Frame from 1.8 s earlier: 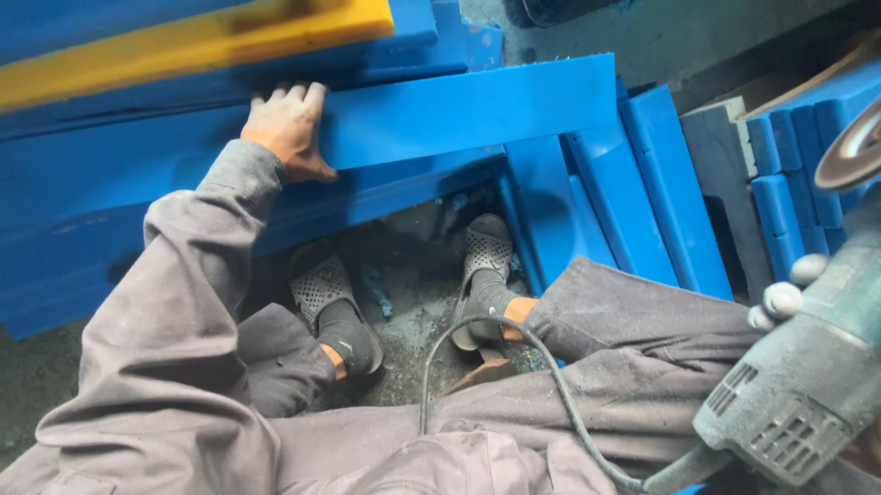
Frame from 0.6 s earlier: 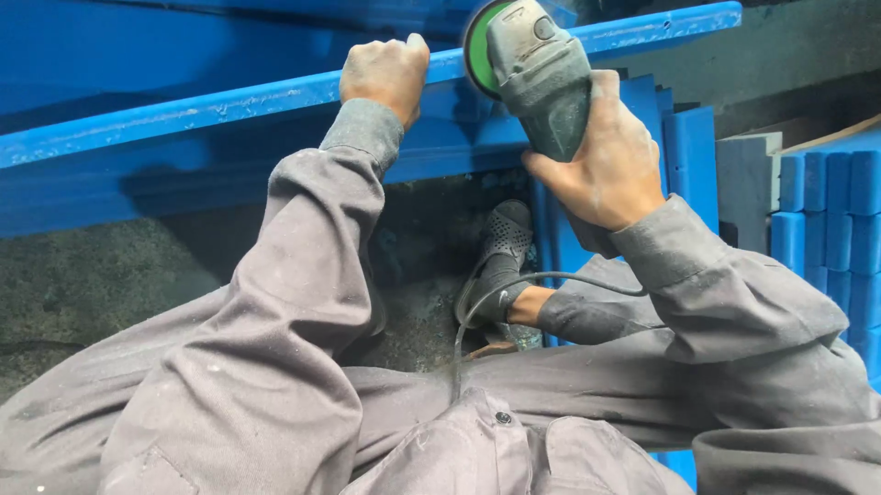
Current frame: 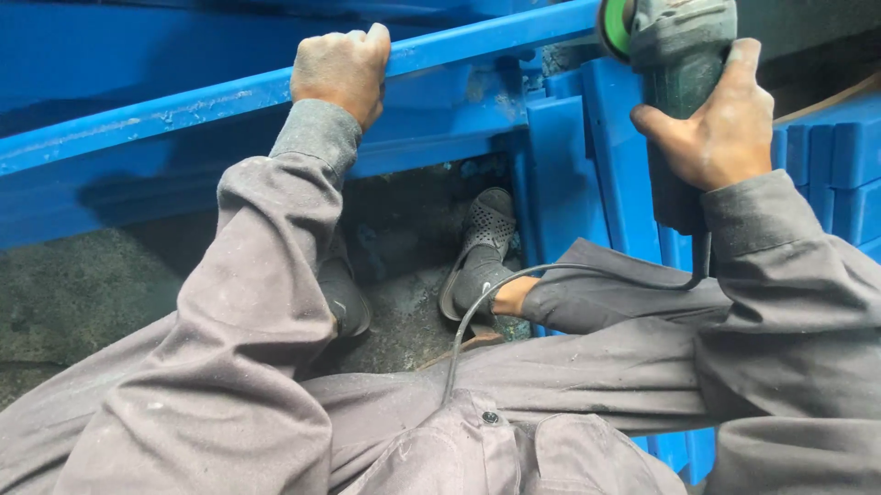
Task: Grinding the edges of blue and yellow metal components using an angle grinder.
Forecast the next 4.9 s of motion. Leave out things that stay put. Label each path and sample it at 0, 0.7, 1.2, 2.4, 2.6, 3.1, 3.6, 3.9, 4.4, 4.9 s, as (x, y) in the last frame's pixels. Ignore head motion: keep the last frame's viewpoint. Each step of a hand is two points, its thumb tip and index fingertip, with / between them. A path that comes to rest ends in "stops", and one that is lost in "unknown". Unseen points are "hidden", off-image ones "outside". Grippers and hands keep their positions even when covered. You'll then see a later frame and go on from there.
angle grinder with green disc: (683, 89) (684, 88) (600, 60) (841, 94) (833, 83) (826, 74) outside outside (806, 97) (744, 101)
long blue plank: (317, 99) (324, 92) (350, 76) (403, 61) (396, 73) (394, 77) (422, 63) (420, 60) (446, 65) (463, 73)
left hand: (378, 76)/(372, 54) (379, 78)/(370, 52) (385, 87)/(386, 52) (426, 81)/(413, 58) (422, 83)/(411, 61) (422, 90)/(409, 66) (460, 68)/(462, 43) (420, 66)/(417, 26) (311, 83)/(262, 44) (339, 102)/(297, 62)
right hand: (637, 119)/(712, 71) (639, 125)/(716, 66) (595, 117)/(663, 30) (796, 89)/(844, 77) (794, 87)/(835, 71) (781, 92)/(858, 45) (859, 100)/outside outside (776, 114)/(866, 75) (714, 112)/(782, 85)

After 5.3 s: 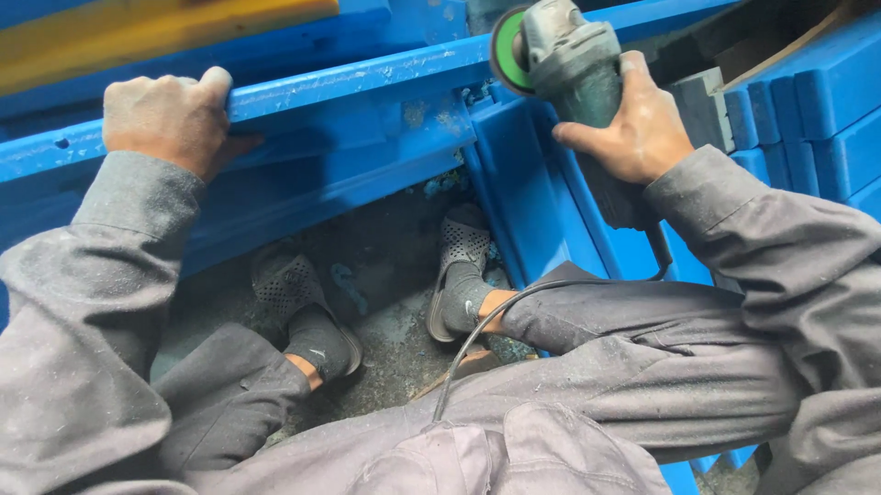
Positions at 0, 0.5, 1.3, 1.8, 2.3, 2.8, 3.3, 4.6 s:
angle grinder with green disc: (585, 96) (422, 121) (565, 92) (602, 74) (584, 82) (475, 154) (279, 204) (119, 242)
long blue plank: (385, 89) (380, 101) (383, 89) (374, 88) (364, 93) (340, 138) (283, 150) (260, 177)
left hand: (261, 141)/(206, 109) (264, 137)/(224, 107) (269, 135)/(221, 102) (266, 140)/(212, 108) (250, 147)/(203, 111) (56, 233)/(7, 210) (88, 224)/(41, 203) (113, 225)/(53, 197)
right hand: (563, 131)/(620, 68) (426, 177)/(444, 79) (540, 128)/(595, 61) (574, 112)/(624, 46) (560, 117)/(621, 53) (462, 198)/(489, 122) (288, 259)/(288, 172) (148, 292)/(106, 194)

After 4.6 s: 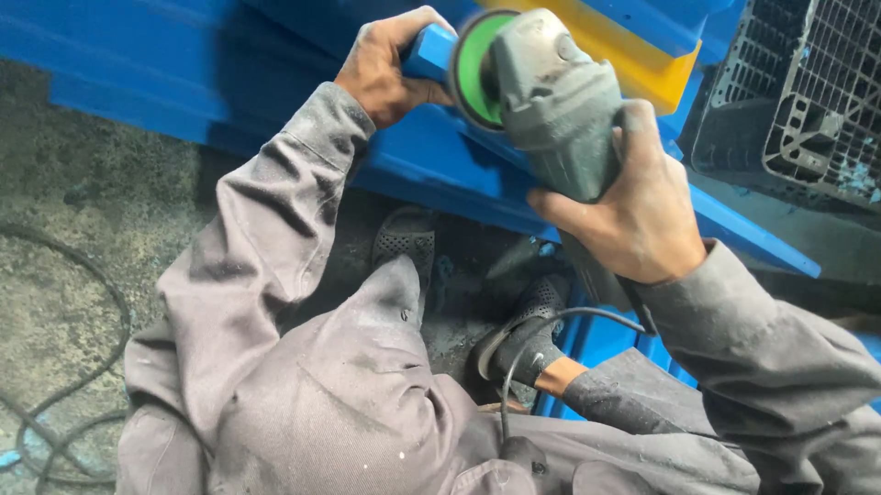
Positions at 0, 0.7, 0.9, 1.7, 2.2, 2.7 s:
angle grinder with green disc: (567, 148) (675, 248) (628, 191) (794, 306) outside outside
long blue plank: (640, 172) (639, 172) (663, 176) (696, 194) (681, 184) (678, 199)
left hand: (463, 102)/(457, 49) (453, 90)/(452, 45) (457, 85)/(458, 36) (474, 69)/(484, 27) (641, 169)/(662, 148) (670, 222)/(695, 192)
right hand: (540, 197)/(606, 114) (640, 270)/(700, 232) (594, 235)/(661, 178) (776, 303)/(807, 304) outside outside

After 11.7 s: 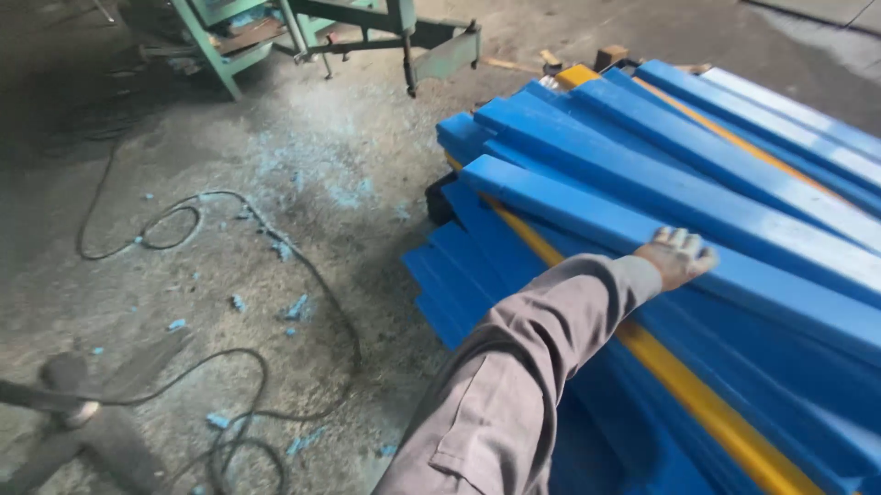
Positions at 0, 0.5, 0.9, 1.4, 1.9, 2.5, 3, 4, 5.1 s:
angle grinder with green disc: hidden hidden hidden outside outside outside (782, 472) outside outside
long blue plank: (716, 268) (681, 411) (643, 380) (662, 387) (665, 413) (667, 368) (665, 370) (675, 372) (683, 387)
left hand: (687, 261)/(710, 249) (655, 400)/(693, 391) (567, 335)/(602, 334) (626, 357)/(651, 347) (636, 394)/(656, 379) (662, 376)/(670, 354) (657, 372)/(670, 353) (664, 371)/(674, 352) (664, 380)/(670, 356)

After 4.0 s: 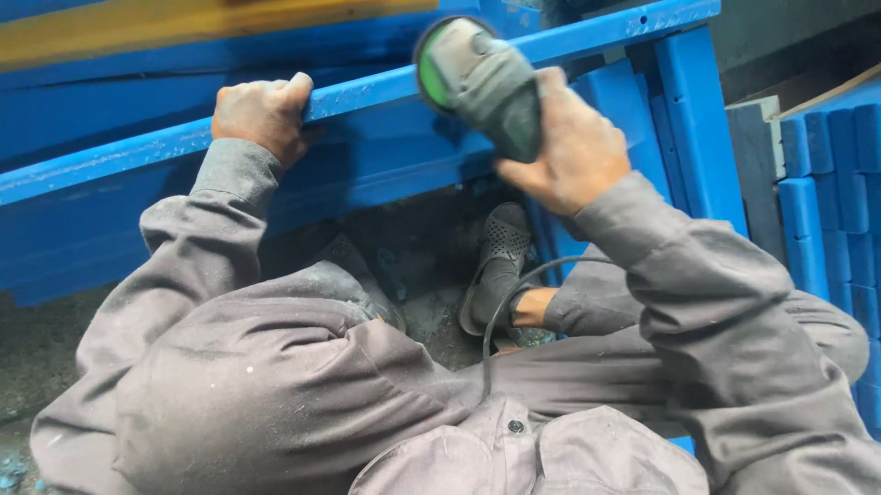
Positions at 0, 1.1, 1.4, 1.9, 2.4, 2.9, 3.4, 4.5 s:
angle grinder with green disc: (502, 107) (786, 92) (748, 90) (758, 75) outside (837, 79) (832, 83) (744, 86)
long blue plank: (324, 121) (344, 122) (342, 117) (333, 120) (381, 107) (408, 98) (401, 98) (412, 105)
left hand: (319, 130)/(297, 107) (329, 138)/(300, 116) (334, 134)/(303, 111) (328, 139)/(298, 118) (370, 126)/(348, 100) (389, 117)/(368, 90) (382, 118)/(358, 93) (353, 127)/(318, 100)
right hand: (507, 167)/(545, 87) (724, 124)/(811, 71) (720, 123)/(811, 65) (731, 113)/(811, 54) (815, 116)/outside (785, 102)/outside (782, 96)/(877, 62) (706, 119)/(795, 59)

